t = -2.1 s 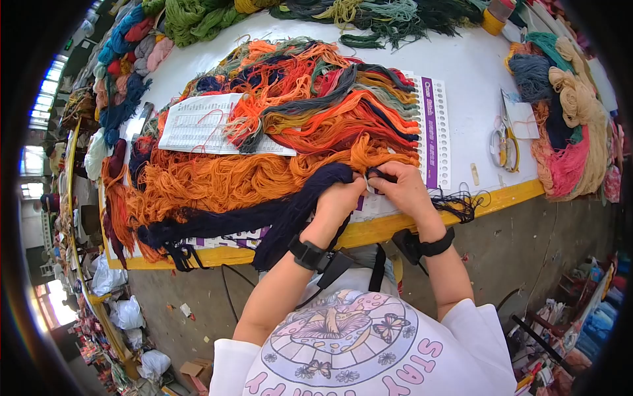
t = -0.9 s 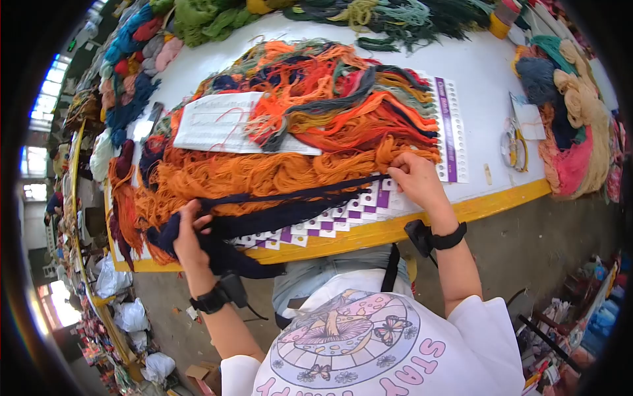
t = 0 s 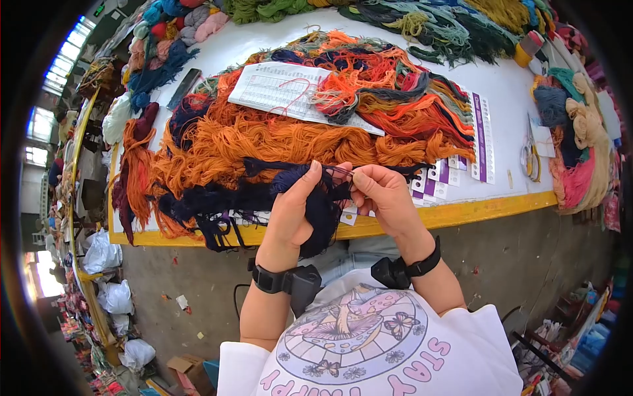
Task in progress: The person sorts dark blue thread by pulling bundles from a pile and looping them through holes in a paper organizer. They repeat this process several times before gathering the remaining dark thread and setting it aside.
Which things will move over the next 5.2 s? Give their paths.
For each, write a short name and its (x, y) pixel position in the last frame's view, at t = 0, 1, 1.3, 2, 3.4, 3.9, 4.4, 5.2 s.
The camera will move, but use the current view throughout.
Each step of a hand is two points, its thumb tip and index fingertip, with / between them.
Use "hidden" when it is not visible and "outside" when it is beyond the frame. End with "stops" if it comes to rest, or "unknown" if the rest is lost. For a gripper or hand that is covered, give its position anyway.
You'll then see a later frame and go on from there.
dark blue thread skein: (315, 198) (317, 201) (320, 195) (338, 191) (314, 201) (395, 162) (402, 180) (400, 181)
thin dark blue thread bundle: hidden hidden hidden (377, 172) (442, 195) (535, 182) (471, 164) (474, 156)
left hand: (314, 163)/(345, 166) (323, 167)/(343, 167) (337, 172)/(354, 167) (358, 169)/(367, 163) (226, 151)/(247, 126) (441, 147)/(444, 153) (458, 167)/(457, 168) (448, 163)/(450, 172)
right hand: (356, 173)/(349, 180) (368, 170)/(354, 179) (352, 183)/(349, 185) (375, 177)/(366, 177) (506, 168)/(507, 174) (509, 163)/(495, 161) (468, 165)/(465, 160) (466, 159)/(466, 158)

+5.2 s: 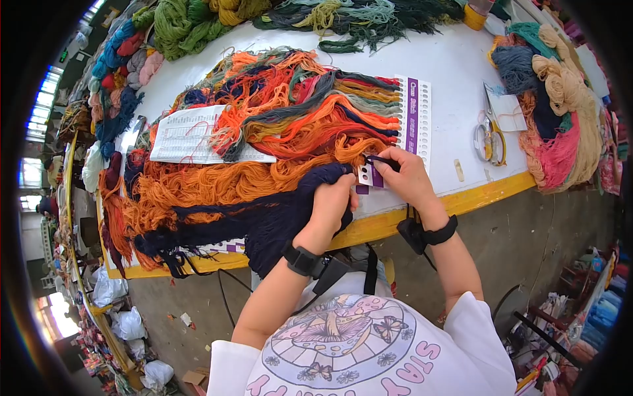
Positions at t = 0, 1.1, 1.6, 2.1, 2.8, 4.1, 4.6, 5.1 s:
dark blue thread skein: (295, 208) (293, 203) (238, 228) (258, 194) (261, 185) (271, 182) (283, 209) (219, 234)
thin dark blue thread bundle: (384, 161) (392, 199) (285, 176) (261, 180) stops
thin dark blue thread bundle: hidden hidden hidden hidden hidden (324, 164) (358, 168) (514, 243)
left hand: (353, 175)/(357, 184) (361, 176)/(367, 180) (182, 181)/(184, 183) (261, 163)/(298, 158) (300, 164)/(310, 162) (308, 161)/(321, 161) (256, 161)/(264, 164) (110, 205)/(118, 207)
right hand: (378, 165)/(381, 162) (370, 171)/(378, 178) (371, 153)/(372, 161) (296, 187)/(292, 184) (321, 173)/(316, 173) (333, 167)/(324, 167) (393, 149)/(385, 148) (577, 232)/(574, 233)

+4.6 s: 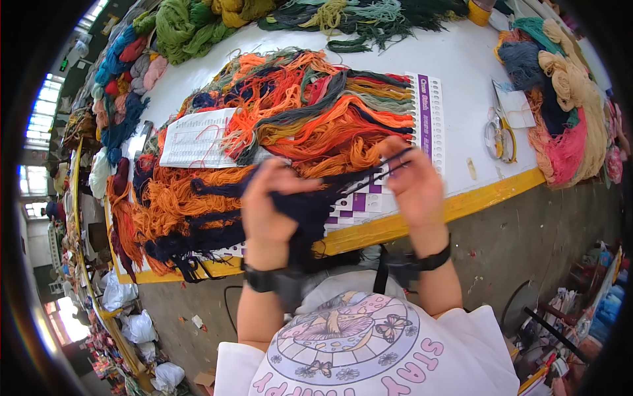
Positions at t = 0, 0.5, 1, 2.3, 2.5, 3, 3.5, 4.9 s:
dark blue thread skein: (302, 213) (235, 238) (339, 194) (335, 192) (336, 192) (337, 189) (288, 208) (189, 332)
thin dark blue thread bundle: (376, 170) (525, 239) (411, 166) (414, 162) (413, 163) (434, 191) (332, 159) (259, 183)
left hand: (272, 165)/(281, 168) (121, 212)/(129, 214) (419, 172)/(420, 176) (395, 151)/(398, 160) (390, 147)/(398, 151) (403, 158)/(408, 166) (252, 146)/(248, 150) (208, 324)/(190, 305)
right hand: (410, 151)/(403, 149) (585, 227)/(583, 228) (430, 172)/(414, 168) (416, 166)/(417, 164) (416, 165)/(419, 166) (420, 160)/(420, 173) (418, 152)/(419, 154) (184, 328)/(194, 325)

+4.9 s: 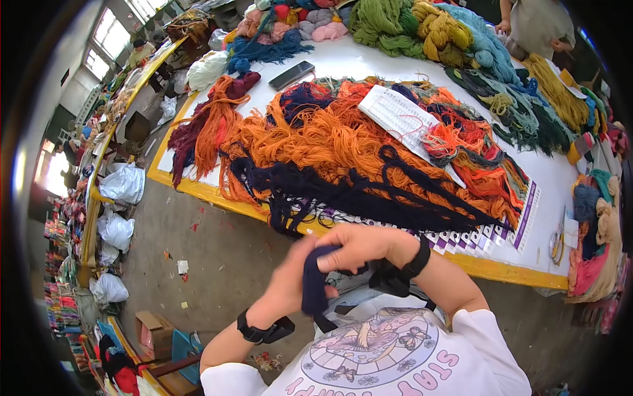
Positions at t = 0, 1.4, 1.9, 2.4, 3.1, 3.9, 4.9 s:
dark blue thread skein: (316, 277) (315, 272) (292, 233) (212, 233) (143, 116) (209, 126) (209, 126)
left hand: (337, 279)/(324, 247) (329, 261)/(326, 244) (268, 230)/(268, 221) (136, 222)/(144, 203) (105, 69)/(102, 74) (234, 162)/(240, 158) (147, 265)/(153, 271)
right hand: (319, 268)/(323, 271) (332, 246)/(315, 224) (305, 213)/(300, 195) (304, 230)/(295, 222) (325, 219)/(321, 216) (325, 219)/(322, 216) (309, 231)/(306, 229)

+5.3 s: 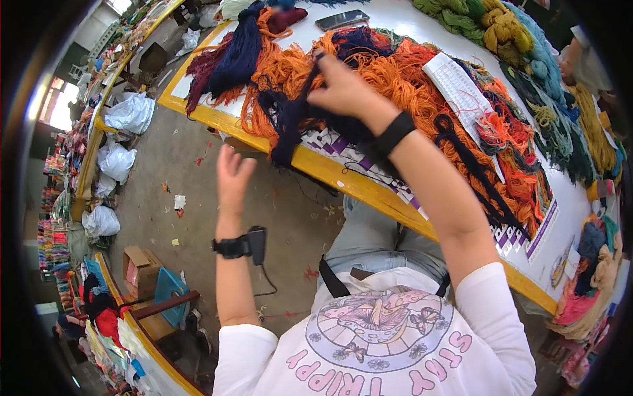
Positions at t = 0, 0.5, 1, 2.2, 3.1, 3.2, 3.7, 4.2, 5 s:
dark blue thread skein: (239, 51) (239, 51) (239, 51) (239, 51) (239, 51) (239, 51) (239, 51) (239, 51) (237, 35)
dark blue strands on organizer cards: (331, 119) (318, 113) (333, 128) stops
left hand: (251, 160)/(227, 145) (301, 169)/(295, 165) (280, 208)/(281, 208) (271, 169)/(272, 169) (272, 166)/(270, 168) (273, 168)/(274, 169) (247, 168)/(246, 169) (134, 70)/(142, 61) (239, 13)/(234, 19)
right hand: (313, 91)/(319, 62) (344, 108)/(341, 103) (243, 127)/(236, 101) (237, 119)/(242, 103) (244, 117)/(245, 101) (245, 118)/(246, 101) (239, 118)/(233, 104) (185, 104)/(181, 128) (543, 106)/(535, 104)

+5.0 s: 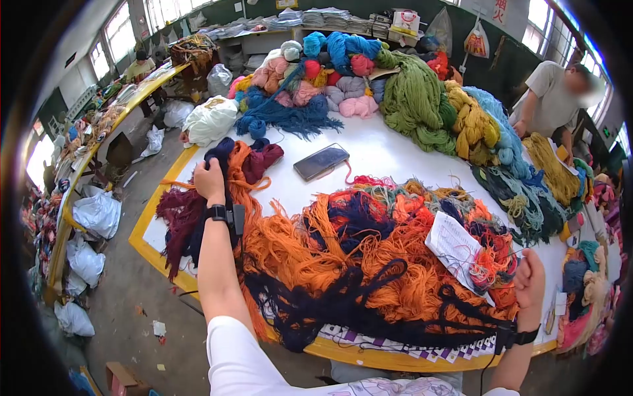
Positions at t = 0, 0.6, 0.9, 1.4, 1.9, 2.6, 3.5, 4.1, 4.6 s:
dark blue thread skein: (213, 188) (440, 309) (448, 326) (442, 386) outside outside outside outside outside
single dark tie thread: (516, 255) (496, 315) (504, 338) (489, 371) outside outside outside hidden hidden
left hand: (213, 158)/(206, 164) (466, 354)/(471, 339) (479, 364)/(484, 354) outside/(451, 392) outside outside outside outside outside
right hand: (532, 252)/(525, 253) (475, 344)/(480, 316) (493, 351)/(504, 342) (518, 381)/(515, 372) outside unknown

